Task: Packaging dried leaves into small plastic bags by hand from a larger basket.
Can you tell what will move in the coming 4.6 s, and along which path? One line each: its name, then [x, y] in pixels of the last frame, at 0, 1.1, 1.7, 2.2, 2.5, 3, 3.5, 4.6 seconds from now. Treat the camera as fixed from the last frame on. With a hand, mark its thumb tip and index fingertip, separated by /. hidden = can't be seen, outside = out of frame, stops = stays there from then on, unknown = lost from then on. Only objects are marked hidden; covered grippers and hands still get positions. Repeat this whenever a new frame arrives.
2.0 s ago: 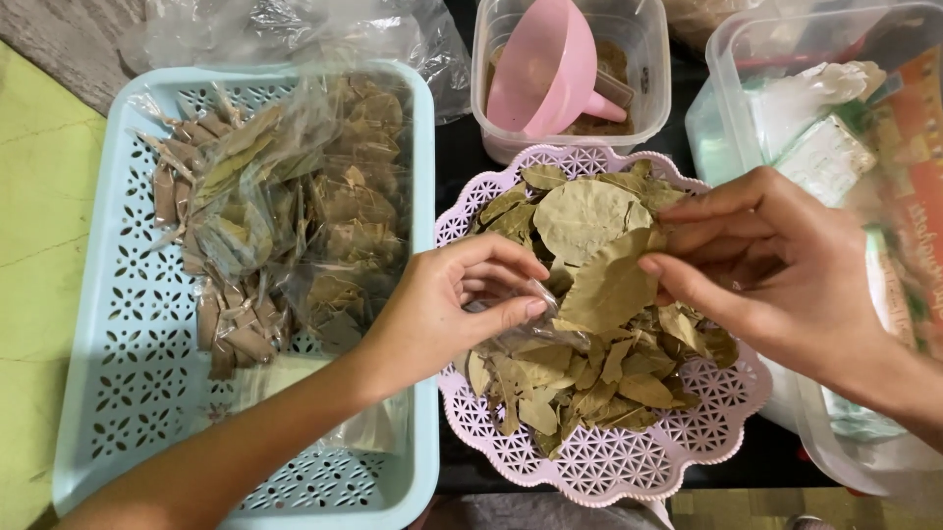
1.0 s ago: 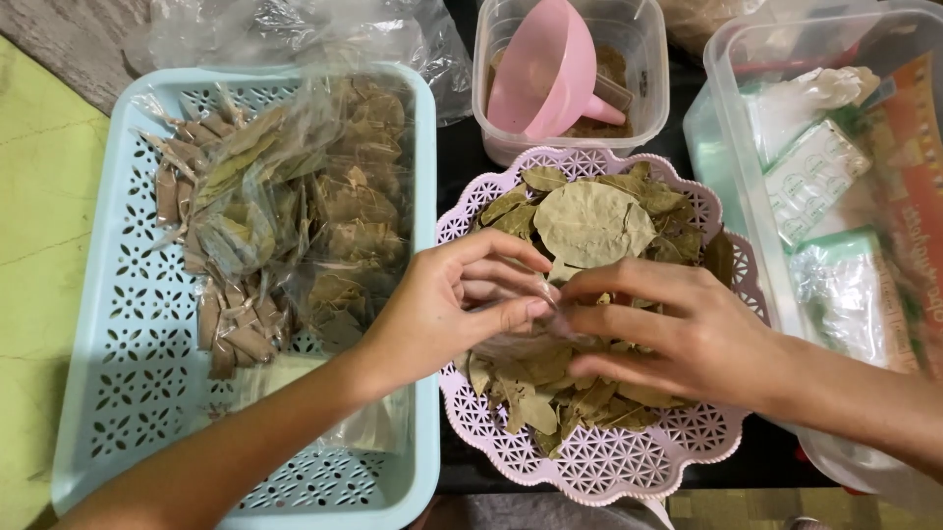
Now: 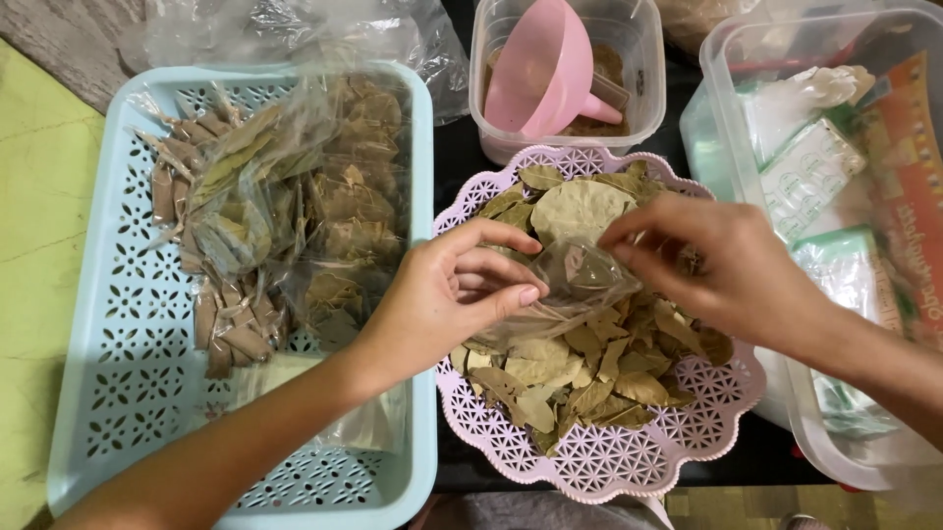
yellowish dried leaf: hidden hidden [617, 271] [608, 245] [608, 250] [634, 220] [585, 272] [553, 326]
left hand: [535, 300]/[536, 249] [530, 296]/[530, 251] [526, 288]/[528, 243] [532, 299]/[533, 252] [534, 316]/[542, 269] [534, 316]/[542, 265] [532, 316]/[536, 262] [529, 312]/[539, 278]
right hand: [626, 254]/[604, 245] [586, 427]/[546, 401] [614, 298]/[599, 282] [630, 260]/[604, 208] [639, 251]/[620, 209] [670, 223]/[680, 174] [629, 282]/[647, 244] [666, 232]/[625, 227]

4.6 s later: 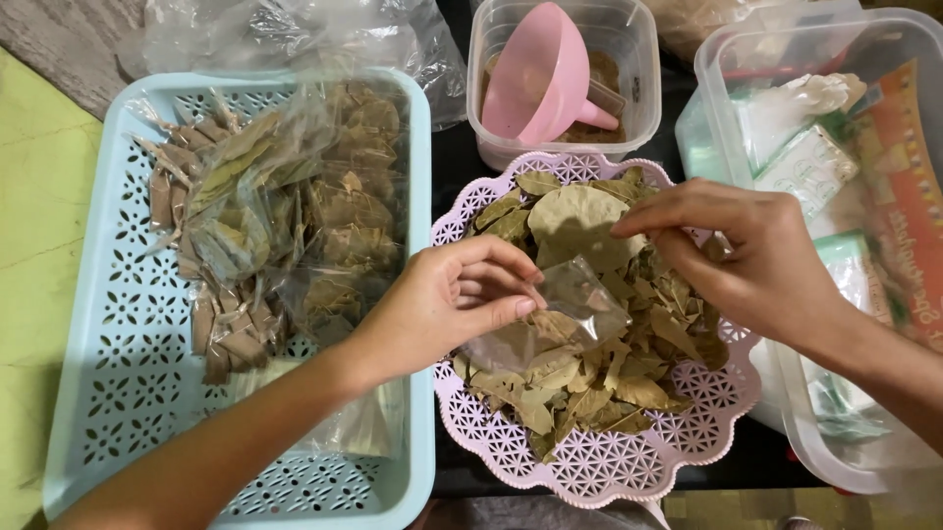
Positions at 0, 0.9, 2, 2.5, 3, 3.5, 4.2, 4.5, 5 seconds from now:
small clear plastic bag: [545, 319] [542, 320] [540, 324] [539, 323] [535, 328] [534, 334] stops
small bunch of dried leaves: hidden hidden [617, 254] [633, 239] [578, 276] [559, 299] [560, 304] stops
right hand: [663, 236]/[622, 230] [615, 301]/[594, 270] [623, 282]/[595, 212] [664, 232]/[683, 227] [620, 290]/[626, 260] [608, 308]/[596, 287] [593, 317]/[593, 295] [595, 296]/[576, 266] [593, 310]/[596, 290]

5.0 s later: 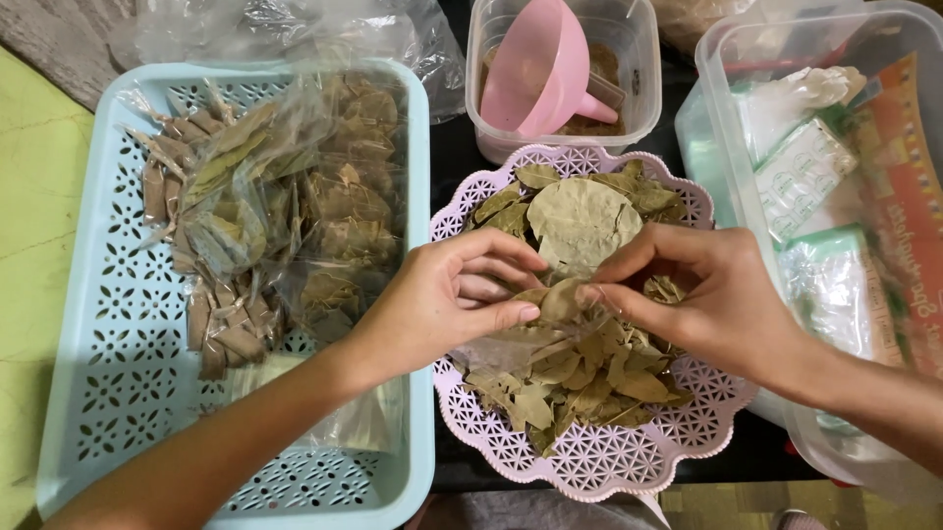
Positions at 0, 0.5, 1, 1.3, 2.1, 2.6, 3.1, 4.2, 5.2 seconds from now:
small clear plastic bag: [530, 330] [525, 326] [534, 313] [535, 311] [534, 316] [533, 316] [533, 317] [533, 320] [533, 328]
small bunch of dried leaves: [557, 303] [535, 316] hidden hidden hidden hidden hidden hidden hidden
bunch of dried leaf pieces: hidden hidden hidden hidden hidden hidden [619, 284] [615, 249] [575, 300]
right hand: [592, 305]/[594, 285] [630, 303]/[555, 299] [615, 303]/[603, 289] [616, 294]/[602, 268] [622, 272]/[601, 260] [611, 299]/[590, 280] [614, 296]/[601, 283] [644, 241]/[632, 222] [607, 300]/[590, 281]

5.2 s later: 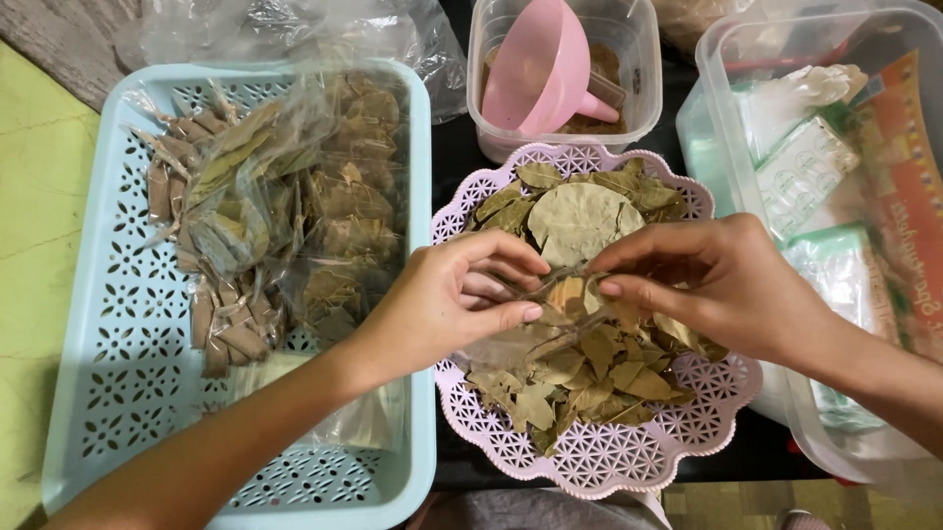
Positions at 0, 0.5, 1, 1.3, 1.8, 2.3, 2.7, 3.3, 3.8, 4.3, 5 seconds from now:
small clear plastic bag: [536, 322] [533, 324] [535, 324] [533, 324] [533, 324] [527, 327] [529, 316] [547, 312] [543, 307] [550, 301] [551, 299]
bunch of dried leaf pieces: [578, 294] [568, 298] [575, 296] [572, 296] [580, 294] [560, 306] [558, 291] [568, 282] [561, 280] [564, 271] [570, 274]
left hand: [537, 320]/[545, 277] [540, 325]/[547, 279] [536, 324]/[546, 278] [536, 322]/[547, 276] [532, 316]/[542, 270] [538, 324]/[548, 277] [525, 300]/[533, 262] [537, 317]/[545, 258] [538, 318]/[543, 264] [536, 313]/[543, 253] [534, 318]/[543, 267]
right hand: [610, 295]/[593, 277] [610, 289]/[592, 274] [621, 282]/[611, 260] [607, 295]/[595, 257] [634, 268]/[632, 259] [583, 314]/[578, 295] [621, 276]/[596, 245] [616, 267]/[599, 257] [606, 280]/[588, 262] [617, 267]/[601, 248] [621, 268]/[610, 263]

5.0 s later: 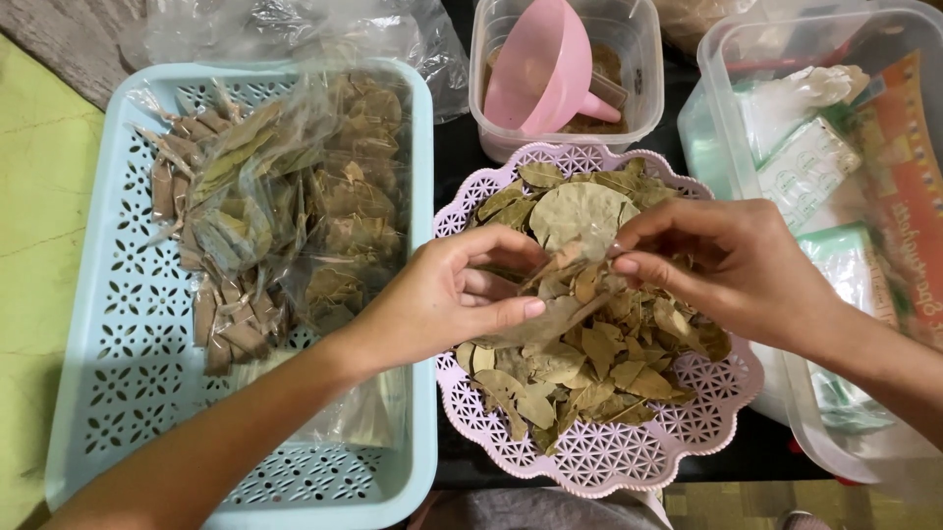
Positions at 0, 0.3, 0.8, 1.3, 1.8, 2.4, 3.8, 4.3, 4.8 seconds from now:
small clear plastic bag: [554, 297] [558, 297] [569, 311] [536, 334] [225, 283] [244, 289] [199, 268] stops
left hand: [537, 316]/[547, 266] [534, 298]/[537, 287] [538, 306]/[539, 287] [474, 339]/[478, 335] [223, 259]/[239, 249] [228, 270]/[219, 275] [361, 360]/[328, 370] [367, 376]/[344, 397] [393, 329]/[347, 358]
right hand: [624, 266]/[614, 262] [631, 263]/[626, 255] [651, 214]/[645, 211] [611, 252]/[603, 258] [603, 267]/[593, 263] [601, 273]/[592, 263] [600, 276]/[590, 265] [599, 274]/[592, 272] [592, 283]/[584, 273]

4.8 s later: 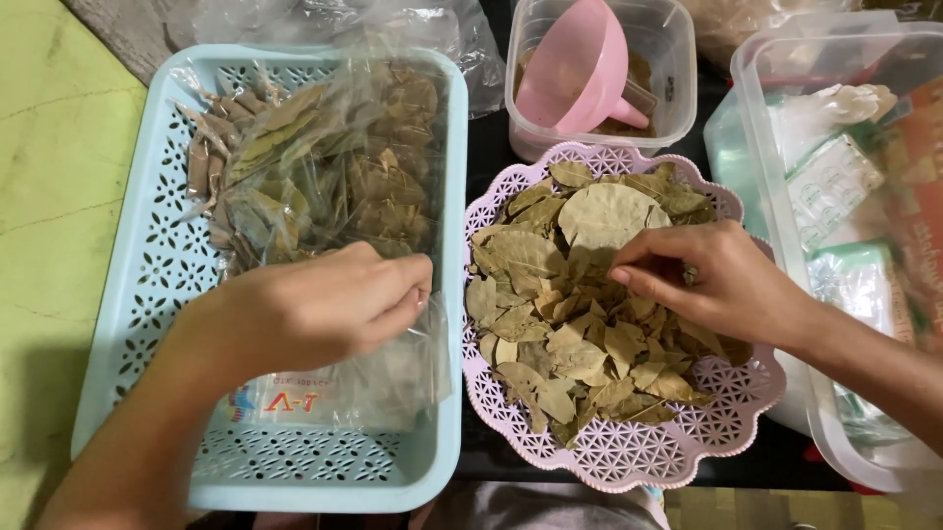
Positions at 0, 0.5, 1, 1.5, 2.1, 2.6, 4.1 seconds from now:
small clear plastic bag: hidden hidden hidden [374, 372] [380, 374] [385, 356] [532, 344]
left hand: [423, 315]/[378, 340] [407, 334]/[466, 281] [423, 353]/[425, 304] [430, 357]/[447, 332] [435, 370]/[439, 357] [449, 326]/[450, 332] [547, 300]/[565, 237]
right hand: [618, 281]/[609, 272] [619, 283]/[611, 275] [615, 288]/[608, 280] [615, 293]/[607, 284] [617, 293]/[608, 282] [614, 297]/[607, 286] [616, 297]/[596, 287]

